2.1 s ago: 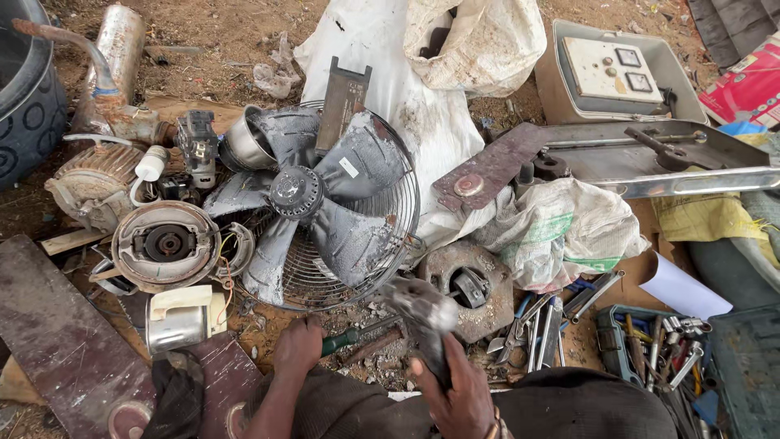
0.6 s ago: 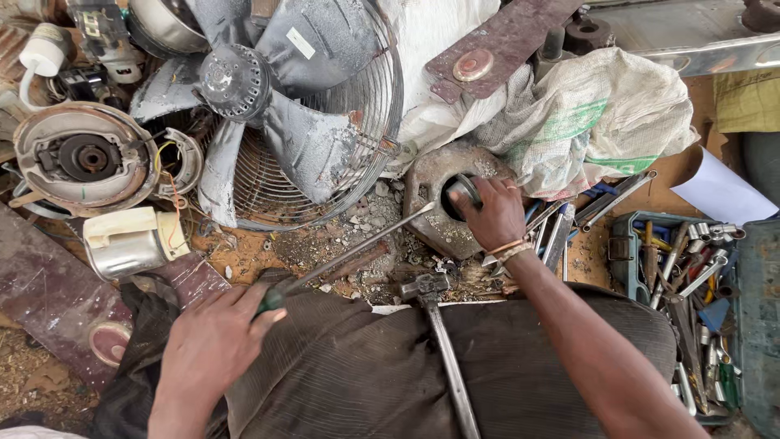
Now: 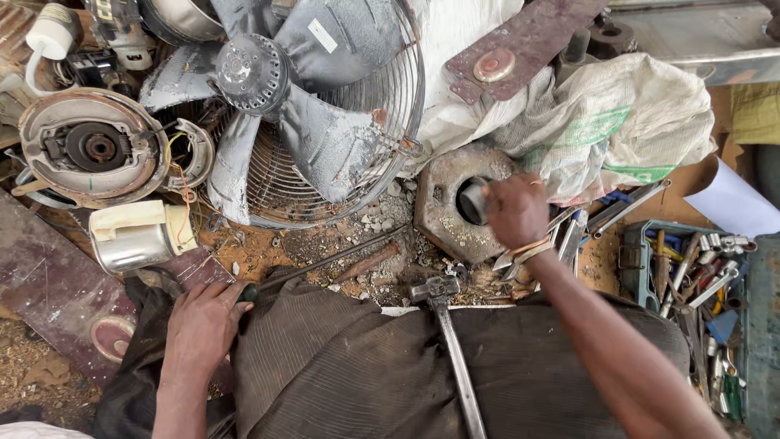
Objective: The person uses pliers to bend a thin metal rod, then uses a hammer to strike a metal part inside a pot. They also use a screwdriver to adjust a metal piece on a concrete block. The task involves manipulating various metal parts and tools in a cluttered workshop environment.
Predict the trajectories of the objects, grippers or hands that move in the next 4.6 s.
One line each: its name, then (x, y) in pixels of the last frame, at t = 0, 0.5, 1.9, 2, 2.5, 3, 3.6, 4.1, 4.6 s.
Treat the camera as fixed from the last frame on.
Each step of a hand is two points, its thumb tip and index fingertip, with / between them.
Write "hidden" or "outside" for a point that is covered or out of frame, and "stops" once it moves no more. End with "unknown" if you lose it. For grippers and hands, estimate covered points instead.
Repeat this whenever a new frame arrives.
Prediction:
long green-handled screwdriver: (305, 270) (292, 281) stops
curved metal sleeve piece: (475, 200) (468, 199) (475, 206) (477, 204) (492, 199) (477, 209) (478, 203) (489, 203) (519, 177)
left hand: (248, 307)/(241, 283) (388, 263)/(383, 259) (395, 237)/(395, 230) (390, 242)/(392, 233) (392, 252)/(388, 250) (377, 253)/(368, 255) (385, 250)/(381, 250) stops
right hand: (494, 183)/(491, 190) (469, 194)/(473, 188) (476, 208)/(471, 199) (478, 199)/(474, 188) (409, 177)/(413, 172) (471, 193)/(477, 186) (478, 184)/(486, 188) (497, 225)/(508, 204) (513, 147)/(506, 163)

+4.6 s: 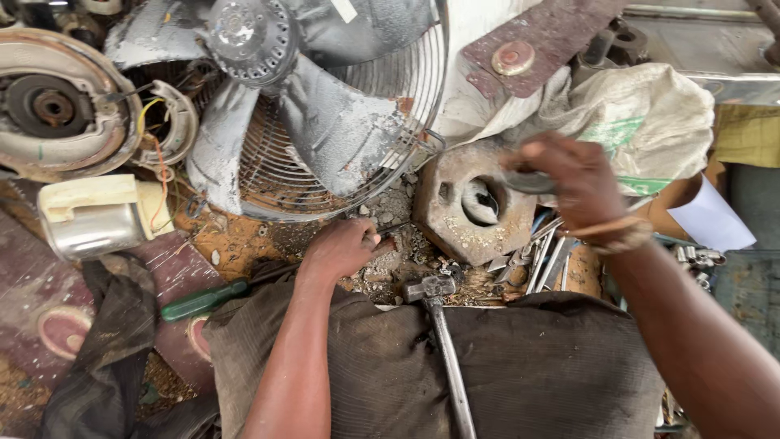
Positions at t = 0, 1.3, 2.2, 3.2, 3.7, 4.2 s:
curved metal sleeve piece: (529, 180) (449, 255) hidden hidden hidden hidden
thin metal wire ring: hidden (411, 246) (351, 246) (381, 255) (388, 260) (388, 260)
left hand: (373, 241)/(370, 240) (444, 231)/(450, 226) (394, 212)/(392, 222) (388, 242)/(366, 249) (391, 243)/(368, 250) (394, 241)/(374, 246)
right hand: (527, 149)/(516, 165) (456, 267)/(470, 253) (348, 195)/(374, 85) (462, 216)/(469, 203) (481, 215)/(459, 202) (499, 202)/(467, 201)

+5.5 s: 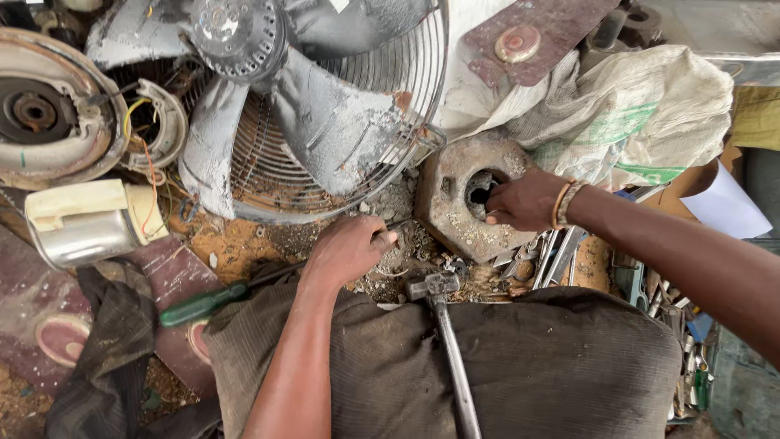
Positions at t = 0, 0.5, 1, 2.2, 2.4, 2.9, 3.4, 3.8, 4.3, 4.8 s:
long green-handled screwdriver: (278, 273) (278, 273) (278, 273) (281, 250) (358, 263) (594, 247) (598, 259) (616, 230) (590, 244) (551, 250)
left hand: (397, 235)/(379, 238) (394, 239)/(379, 243) (448, 227)/(446, 216) (302, 246)/(310, 223) (360, 261)/(366, 234) (495, 187)/(492, 179) (470, 200)/(460, 196) (468, 204)/(460, 203) (469, 185)/(461, 188) (463, 188)/(450, 172)
right hand: (478, 220)/(507, 220) (491, 206)/(506, 208) (509, 245)/(506, 239) (461, 308)/(461, 300) (460, 320)/(460, 289) (635, 343)/(643, 302) (684, 329)/(668, 296) (684, 267)/(669, 237) (646, 293)/(632, 263) (582, 287)/(586, 255)

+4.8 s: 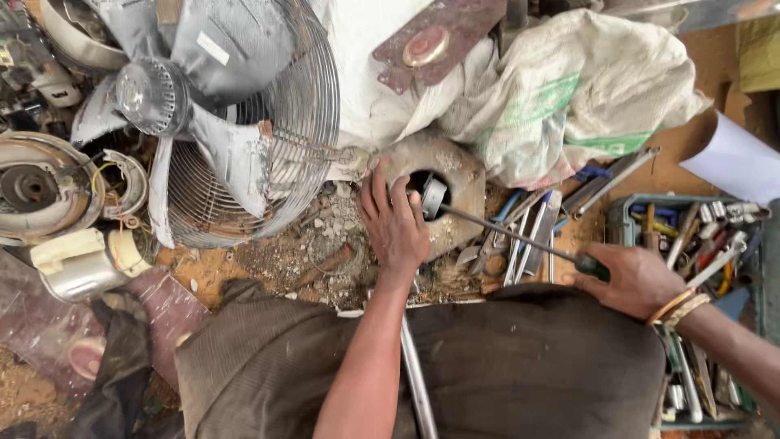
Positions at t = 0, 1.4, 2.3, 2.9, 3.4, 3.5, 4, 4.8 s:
steel-handled hammer: (412, 360) (452, 328) (638, 266) (441, 353) (424, 347) stops
long green-handled screwdriver: (530, 241) (589, 252) stops
broken shiny metal collar: (433, 198) (436, 193) (436, 193) (439, 192) (375, 227) (379, 223) (376, 231) (374, 246)
left hand: (414, 192)/(405, 178) (357, 208)/(361, 206) (369, 206)/(376, 203) (432, 188)/(433, 189) (373, 221)/(388, 226) (380, 217)/(395, 221) (381, 199)/(407, 217) (392, 207)/(404, 222)
right hand: (570, 276)/(578, 242) (463, 368)/(474, 336) (583, 250)/(606, 249) (442, 384)/(453, 361) (453, 198)/(452, 196) (452, 199)/(453, 197) (440, 192)/(442, 184) (443, 191)/(458, 197)

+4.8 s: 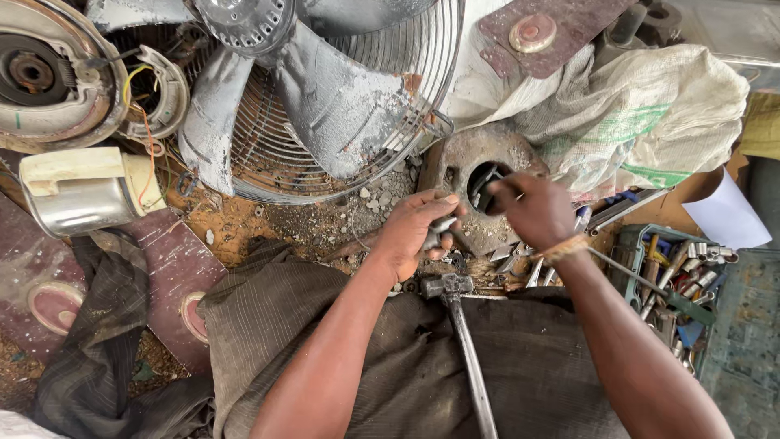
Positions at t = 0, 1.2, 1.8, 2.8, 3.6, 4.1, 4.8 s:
long green-handled screwdriver: (640, 279) (640, 279) (640, 279) (618, 268) (616, 231) (601, 206) (597, 197)
broken shiny metal collar: (438, 232) (447, 286) hidden hidden hidden hidden hidden
left hand: (450, 193)/(457, 210) (384, 194)/(389, 167) (203, 172)/(235, 150) (469, 223)/(468, 208) (472, 191)/(462, 179) (453, 165)/(447, 144) (465, 166)/(450, 143)
right hand: (490, 186)/(497, 193) (459, 238)/(437, 244) (396, 234)/(379, 224) (631, 294)/(640, 273) (695, 285)/(660, 250) (675, 246)/(647, 215) (667, 232)/(629, 208)

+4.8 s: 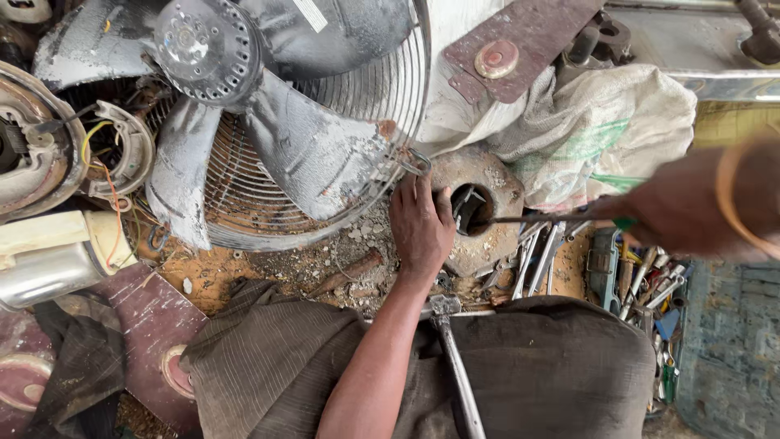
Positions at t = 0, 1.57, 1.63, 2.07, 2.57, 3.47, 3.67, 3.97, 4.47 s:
steel-handled hammer: (455, 360) (455, 360) (455, 360) (455, 360) (455, 360) (455, 360) (455, 360) (459, 383) (450, 375)
long green-handled screwdriver: (573, 217) (528, 243) (527, 247) (523, 262) (514, 231) (526, 255) (546, 260) (623, 266) (622, 303)
left hand: (443, 188)/(427, 167) (442, 200)/(420, 171) (436, 199)/(417, 170) (395, 186)/(379, 173) (408, 176)/(390, 161) (396, 195)/(381, 184) (399, 178)/(386, 171) (418, 296)/(388, 289) (440, 314)/(422, 327)
right hand: (639, 242)/(602, 219) (587, 291)/(570, 254) (596, 299)/(577, 262) (589, 324)/(571, 285) (533, 265)/(521, 229) (607, 309)/(587, 268) (628, 323)/(618, 284) (645, 315)/(654, 291) (512, 384)/(518, 362)

